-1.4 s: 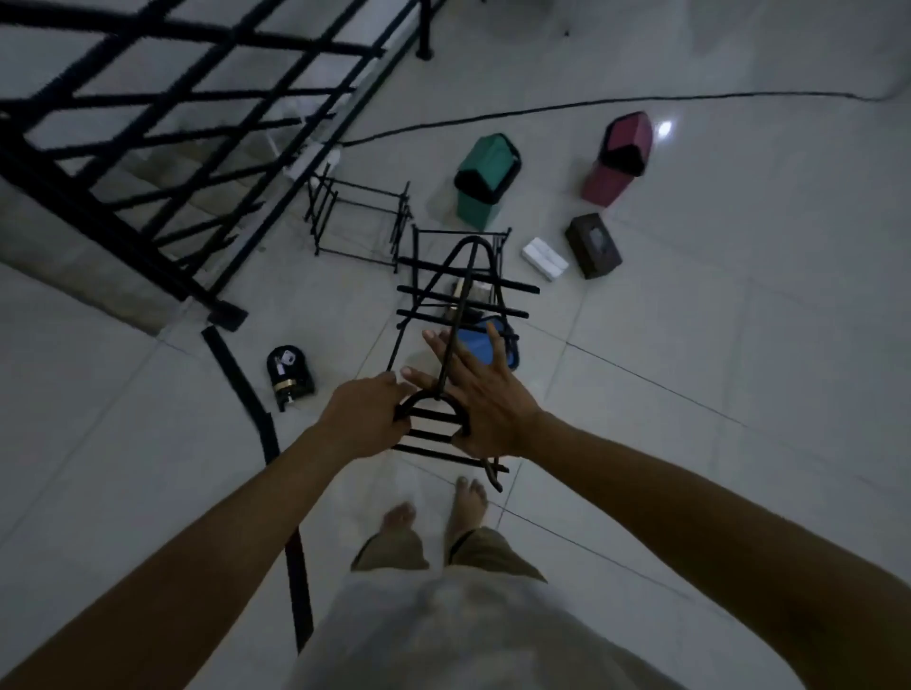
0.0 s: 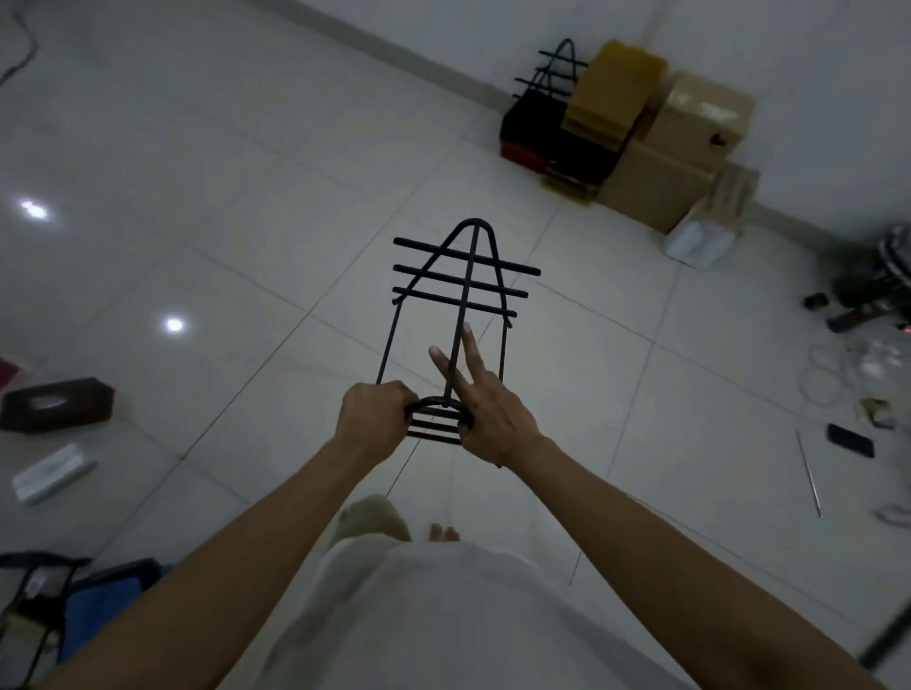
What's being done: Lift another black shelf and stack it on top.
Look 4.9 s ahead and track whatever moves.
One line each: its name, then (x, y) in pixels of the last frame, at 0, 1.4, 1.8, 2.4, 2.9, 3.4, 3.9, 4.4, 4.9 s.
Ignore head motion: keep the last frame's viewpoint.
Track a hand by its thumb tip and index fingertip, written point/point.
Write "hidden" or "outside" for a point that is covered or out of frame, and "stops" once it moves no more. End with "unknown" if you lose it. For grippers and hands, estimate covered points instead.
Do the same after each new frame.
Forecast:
black wire shelf rack: (458, 330) (535, 127) (524, 88) (498, 45) (483, 52) (486, 117) (493, 132) (500, 124) (508, 123)
left hand: (403, 409)/(408, 413) (515, 98)/(518, 104) (514, 45)/(517, 50) outside outside (463, 84)/(466, 86) (464, 112)/(467, 114) (470, 109)/(471, 107) (480, 106)/(481, 104)
right hand: (469, 421)/(431, 341) (559, 99)/(549, 26) (545, 52)/outside outside outside (479, 84)/(478, 51) (480, 117)/(482, 102) (487, 112)/(490, 112) (495, 110)/(495, 112)

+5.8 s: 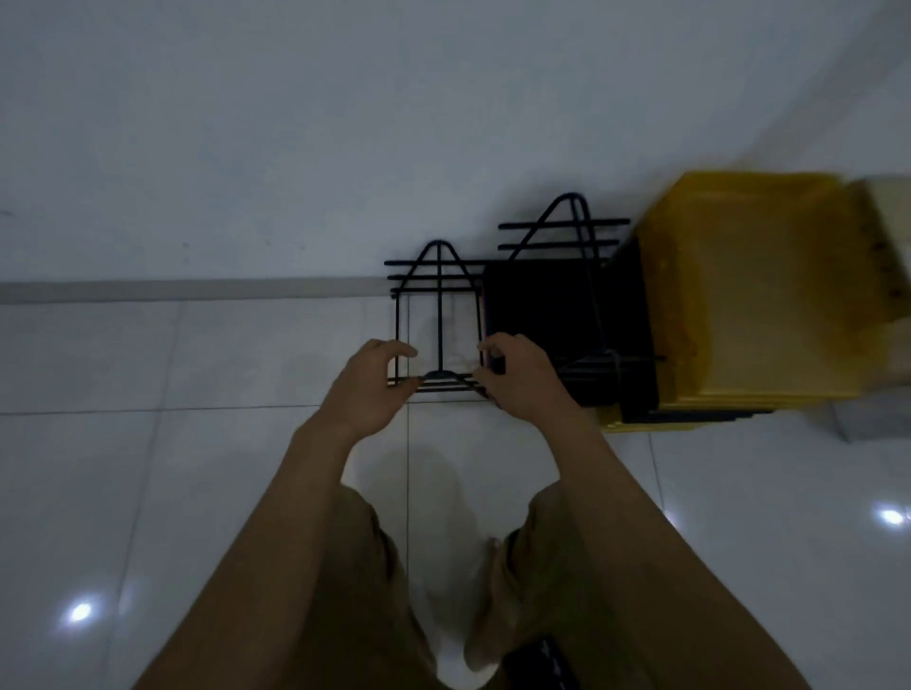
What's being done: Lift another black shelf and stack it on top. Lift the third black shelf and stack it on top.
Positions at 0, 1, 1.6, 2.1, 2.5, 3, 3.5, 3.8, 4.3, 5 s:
left hand: (417, 377)/(416, 350) (425, 317)/(447, 249) (314, 407)/(384, 338) unknown
right hand: (477, 369)/(480, 349) (598, 304)/(616, 277) (479, 442)/(544, 408) unknown

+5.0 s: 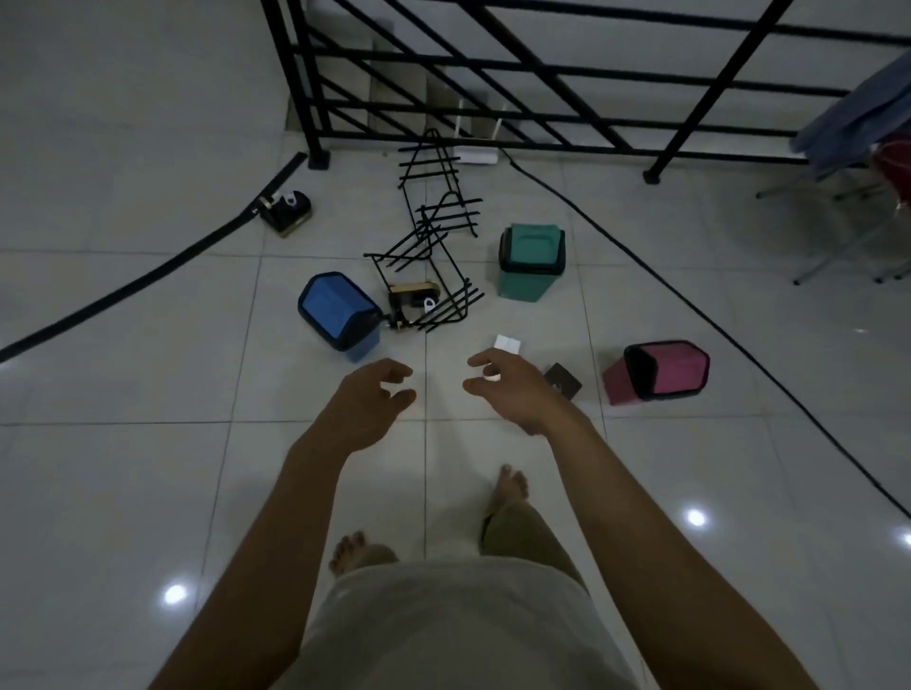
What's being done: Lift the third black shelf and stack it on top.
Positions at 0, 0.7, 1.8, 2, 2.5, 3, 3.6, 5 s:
black wire shelf rack: (424, 276) (424, 276) (424, 276) (429, 278) (430, 287) (446, 285) (440, 277) (447, 272)
left hand: (412, 391)/(410, 370) (455, 361)/(455, 353) (436, 325)/(436, 301) (441, 315)/(438, 288) (450, 321)/(446, 319) (459, 314)/(450, 312) (453, 298)/(436, 304) (442, 320)/(433, 313)
right hand: (465, 378)/(468, 360) (475, 350)/(473, 344) (468, 342)/(466, 332) (476, 344)/(474, 334) (481, 342)/(481, 321) (479, 334)/(486, 301) (464, 309)/(478, 305) (464, 315)/(453, 307)

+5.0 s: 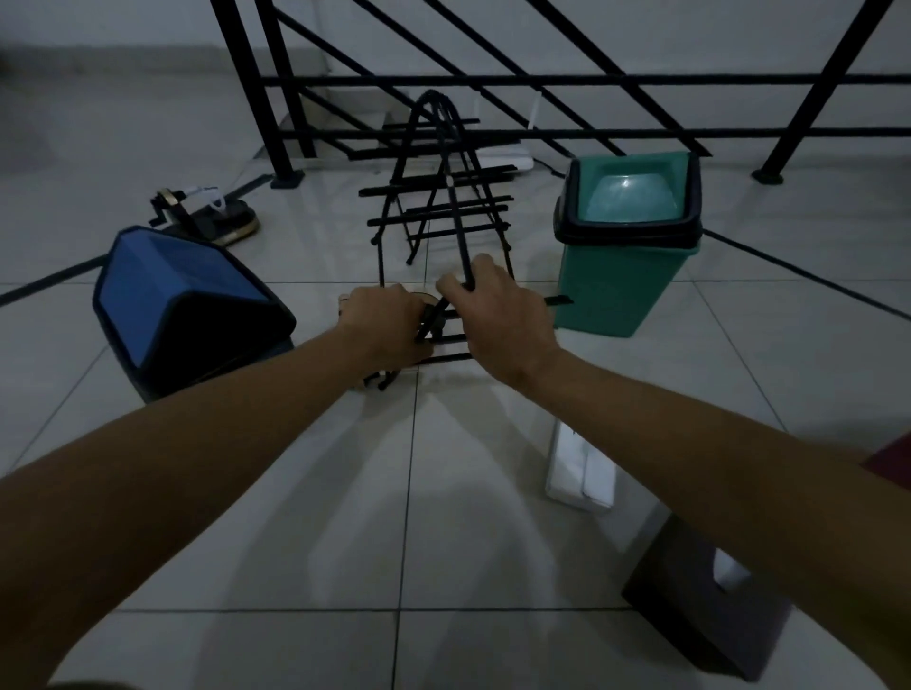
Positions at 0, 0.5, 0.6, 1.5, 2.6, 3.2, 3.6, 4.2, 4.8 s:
left hand: (434, 337)/(413, 322) (440, 339)/(434, 312) (440, 340)/(432, 314) unknown
right hand: (486, 315)/(455, 284) (496, 356)/(484, 278) (500, 345)/(477, 281) unknown

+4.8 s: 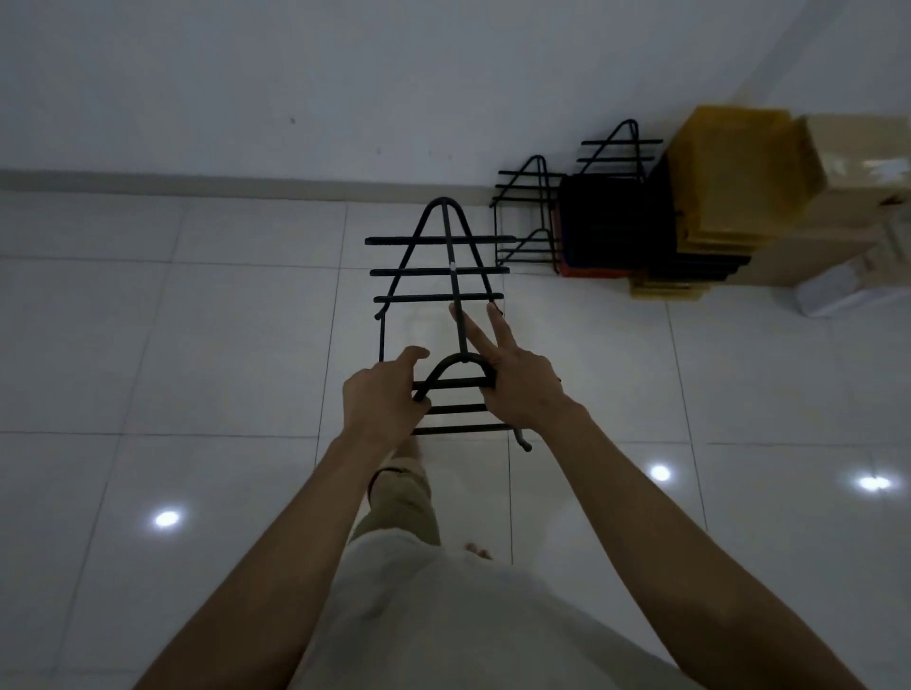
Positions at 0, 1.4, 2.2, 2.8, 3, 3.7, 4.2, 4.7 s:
black wire shelf rack: (450, 319) (450, 232) (455, 216) (453, 209) (458, 209) (456, 221) stops
left hand: (426, 386)/(422, 341) (436, 254)/(433, 248) (441, 244)/(438, 245) (440, 239)/(443, 239) (444, 238)/(449, 237) (452, 237)/(454, 225) (464, 141)/(468, 132) (423, 143)/(427, 135)
right hand: (485, 380)/(459, 307) (458, 253)/(460, 253) (458, 243)/(465, 245) (463, 235)/(464, 236) (467, 234)/(468, 235) (466, 232)/(471, 221) (496, 158)/(501, 154) (472, 137)/(488, 135)

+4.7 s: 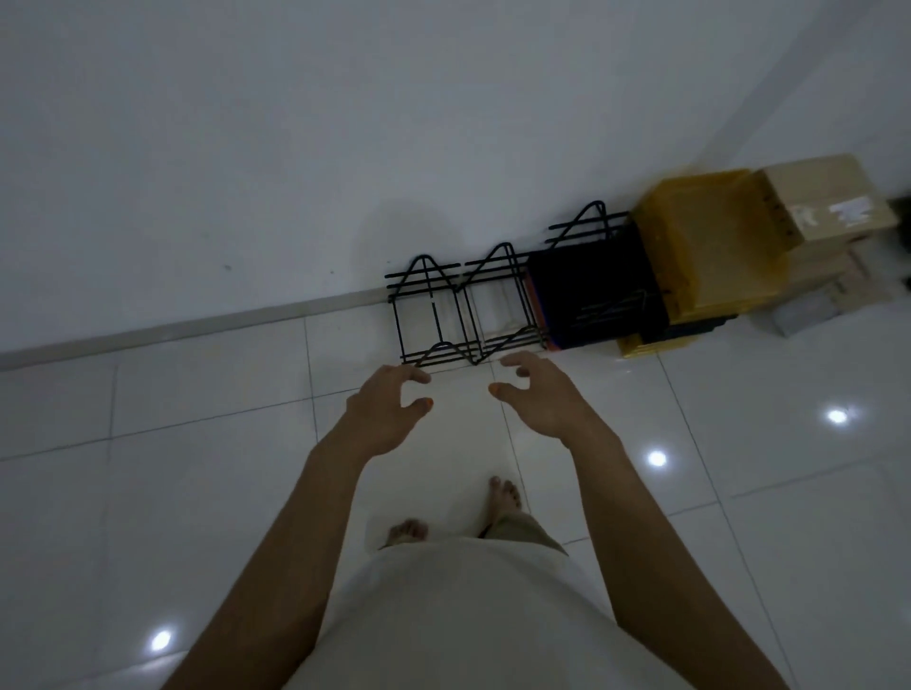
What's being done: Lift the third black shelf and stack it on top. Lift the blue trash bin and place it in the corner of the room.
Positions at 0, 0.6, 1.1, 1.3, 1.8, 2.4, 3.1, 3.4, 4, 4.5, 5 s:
left hand: (430, 398)/(430, 378) (436, 469)/(445, 444) outside/(570, 665) outside outside outside outside unknown
right hand: (490, 382)/(501, 358) (509, 515)/(549, 490) outside outside outside outside outside unknown

